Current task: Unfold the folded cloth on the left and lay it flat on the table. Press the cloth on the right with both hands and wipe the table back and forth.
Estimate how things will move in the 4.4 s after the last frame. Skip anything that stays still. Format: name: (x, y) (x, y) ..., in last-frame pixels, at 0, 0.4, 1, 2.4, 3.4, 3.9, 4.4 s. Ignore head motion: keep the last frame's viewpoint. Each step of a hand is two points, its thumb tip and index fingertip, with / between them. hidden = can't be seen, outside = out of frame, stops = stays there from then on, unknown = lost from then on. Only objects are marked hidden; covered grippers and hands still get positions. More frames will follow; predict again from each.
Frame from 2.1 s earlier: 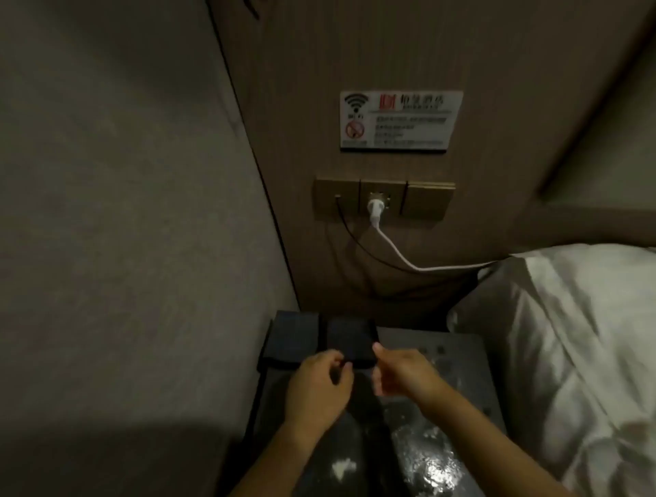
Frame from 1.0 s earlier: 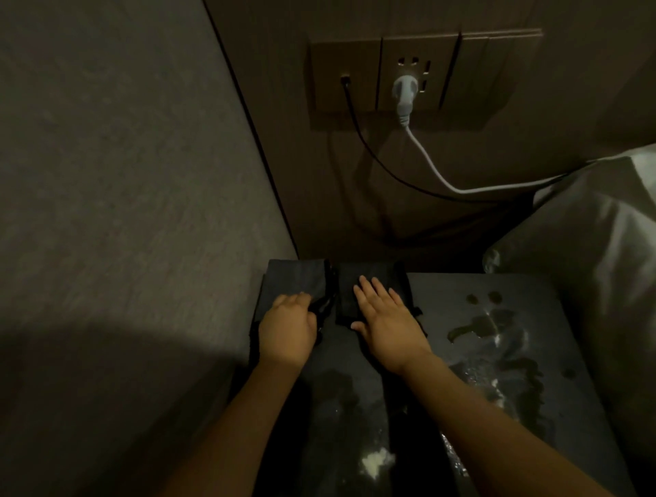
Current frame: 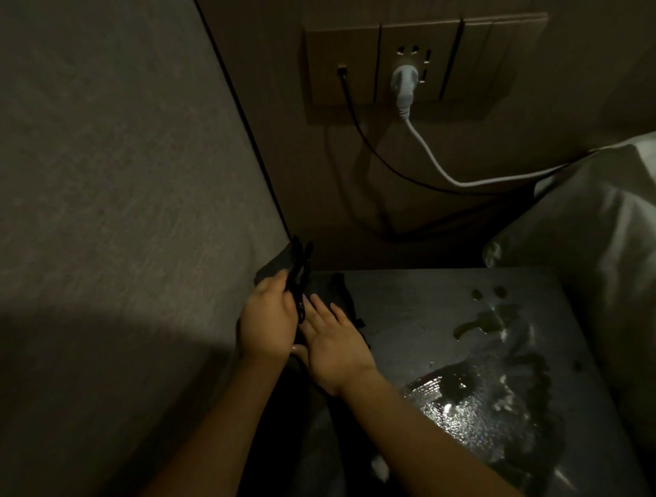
folded gray cloth with black trim: (277, 282) (287, 288) (291, 300) (291, 300) (291, 300) (288, 293) (298, 297)
folded dark gray cloth: (323, 304) (356, 306) (393, 301) (524, 323) (422, 350) (383, 352) (292, 372)
left hand: (280, 289)/(281, 267) (292, 313)/(296, 284) (394, 312)/(393, 276) (527, 346)/(521, 299) (298, 332)/(307, 281) (287, 307)/(299, 286) (301, 317)/(318, 288)
right hand: (289, 338)/(294, 299) (337, 338)/(332, 292) (408, 319)/(391, 283) (534, 344)/(522, 306) (422, 370)/(419, 323) (375, 366)/(376, 323) (276, 396)/(271, 362)

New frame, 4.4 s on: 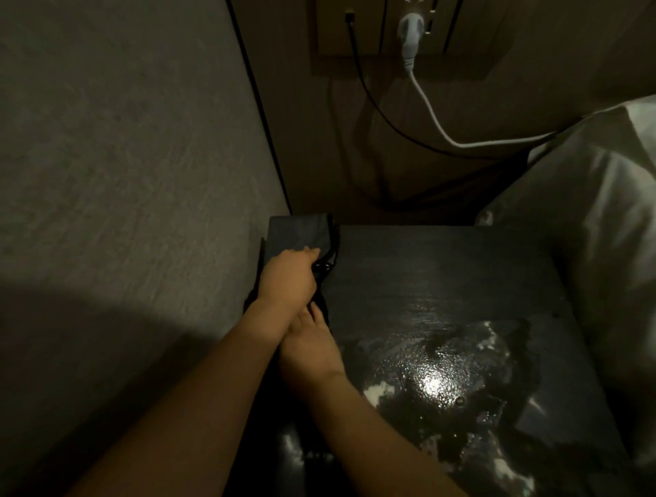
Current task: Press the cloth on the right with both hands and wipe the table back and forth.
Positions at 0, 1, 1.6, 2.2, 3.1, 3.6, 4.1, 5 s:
folded dark gray cloth: (290, 318) (327, 339) (398, 334) (464, 322) (539, 323) (532, 356) (492, 373) (373, 387)
left hand: (301, 264)/(317, 239) (332, 355)/(318, 309) (405, 357)/(384, 307) (474, 347)/(451, 293) (551, 356)/(533, 296) (547, 377)/(520, 327) (504, 401)/(478, 346) (381, 410)/(358, 357)
right hand: (276, 334)/(271, 306) (335, 356)/(322, 315) (405, 351)/(389, 309) (469, 336)/(453, 295) (547, 336)/(534, 296) (549, 419)/(541, 372) (519, 451)/(505, 396) (378, 414)/(372, 364)

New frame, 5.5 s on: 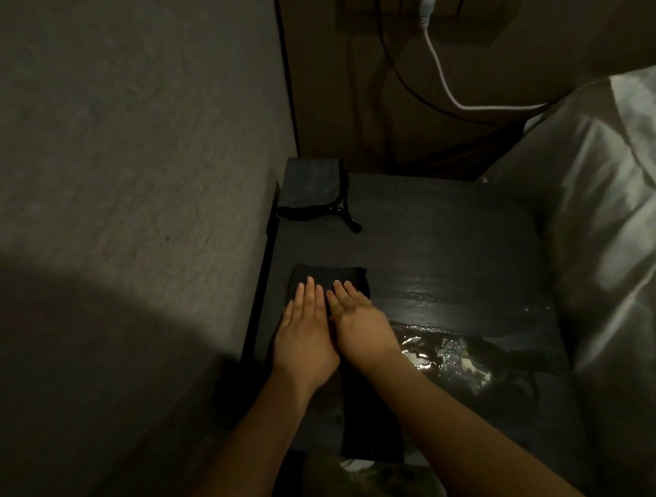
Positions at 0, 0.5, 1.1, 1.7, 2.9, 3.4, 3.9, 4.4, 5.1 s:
folded dark gray cloth: (327, 299) (310, 299) (297, 304) (305, 316) (433, 307) (504, 297) (523, 317) (501, 344) (371, 337)
left hand: (333, 327)/(315, 276) (317, 323)/(299, 276) (299, 324)/(285, 282) (306, 335)/(295, 289) (431, 325)/(427, 278) (504, 313)/(500, 268) (523, 334)/(518, 289) (498, 365)/(496, 314) (369, 358)/(362, 309)
right hand: (332, 313)/(324, 281) (314, 313)/(306, 280) (305, 332)/(292, 291) (316, 334)/(298, 301) (439, 319)/(427, 288) (507, 309)/(498, 277) (526, 330)/(521, 296) (507, 360)/(500, 323) (375, 355)/(369, 316)

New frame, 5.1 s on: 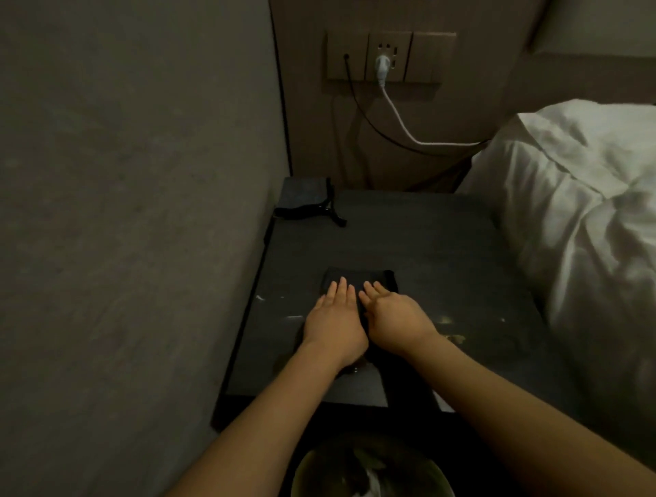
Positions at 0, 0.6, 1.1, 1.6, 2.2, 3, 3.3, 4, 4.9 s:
folded dark gray cloth: (359, 298) (285, 300) (296, 319) (362, 329) (437, 322) (505, 326) (513, 327) (508, 313) (344, 326)
left hand: (357, 317)/(350, 275) (284, 321)/(273, 282) (297, 347)/(285, 302) (362, 357)/(352, 308) (440, 348)/(428, 301) (510, 356)/(498, 304) (515, 358)/(503, 305) (510, 335)/(497, 293) (343, 342)/(333, 303)
right hand: (363, 311)/(356, 281) (290, 316)/(283, 285) (308, 334)/(293, 307) (369, 340)/(357, 317) (447, 331)/(430, 309) (519, 334)/(504, 312) (524, 335)/(509, 315) (515, 319)/(505, 299) (342, 339)/(344, 310)

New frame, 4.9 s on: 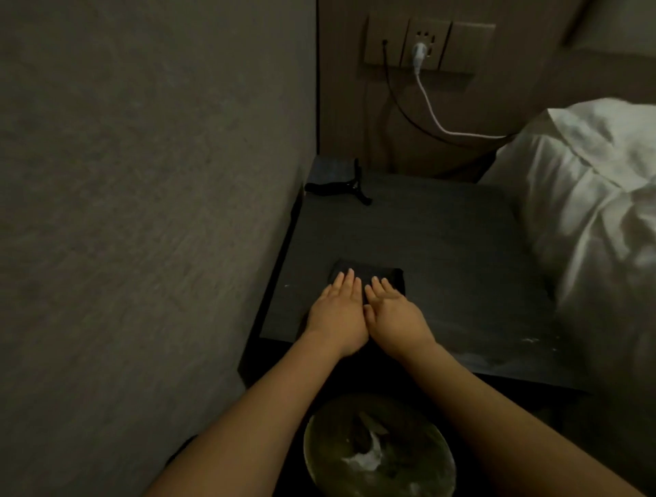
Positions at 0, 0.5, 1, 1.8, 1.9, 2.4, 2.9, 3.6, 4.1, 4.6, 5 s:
folded dark gray cloth: (366, 290) (315, 287) (312, 313) (362, 292) (377, 298) (485, 317) (529, 311) (506, 339) (382, 302) (305, 303) (309, 316)
left hand: (364, 304)/(356, 270) (314, 304)/(303, 268) (313, 336)/(302, 294) (360, 312)/(354, 272) (374, 320)/(368, 278) (482, 344)/(474, 295) (529, 333)/(523, 289) (505, 363)/(494, 318) (383, 326)/(371, 283) (313, 342)/(287, 297) (307, 339)/(293, 292)
right hand: (364, 301)/(366, 277) (316, 296)/(314, 275) (320, 328)/(313, 302) (368, 303)/(360, 280) (383, 309)/(374, 284) (491, 332)/(480, 304) (539, 323)/(527, 297) (506, 358)/(508, 321) (384, 315)/(384, 280) (307, 327)/(290, 291) (324, 339)/(291, 310)

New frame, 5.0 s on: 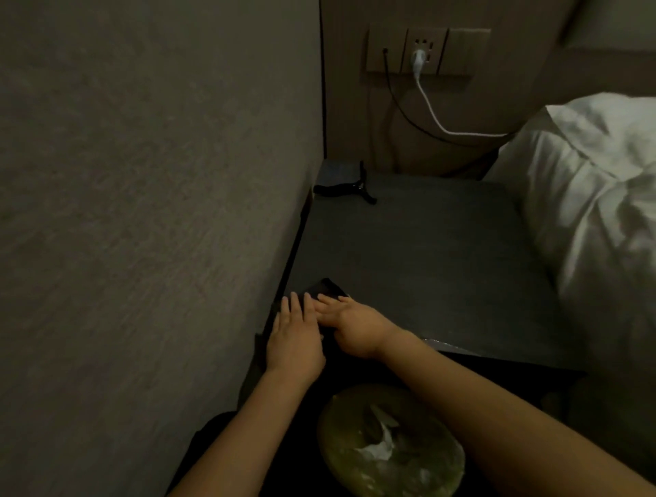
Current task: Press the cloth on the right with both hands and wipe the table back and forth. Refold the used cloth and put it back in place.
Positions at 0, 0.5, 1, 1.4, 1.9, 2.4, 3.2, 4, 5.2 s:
folded dark gray cloth: (318, 306) (376, 319) (460, 330) (352, 311) (318, 315) (438, 326) (544, 342) (395, 415) (437, 321)
left hand: (316, 327)/(303, 285) (370, 330)/(364, 294) (446, 346)/(445, 304) (346, 326)/(337, 289) (308, 333)/(295, 300) (430, 341)/(425, 302) (537, 371)/(542, 314) (384, 414)/(389, 369) (435, 305)/(441, 304)
right hand: (332, 327)/(301, 301) (386, 342)/(366, 308) (466, 354)/(446, 316) (360, 337)/(340, 298) (331, 338)/(301, 308) (452, 352)/(431, 313) (565, 379)/(546, 326) (408, 430)/(386, 393) (451, 329)/(432, 314)

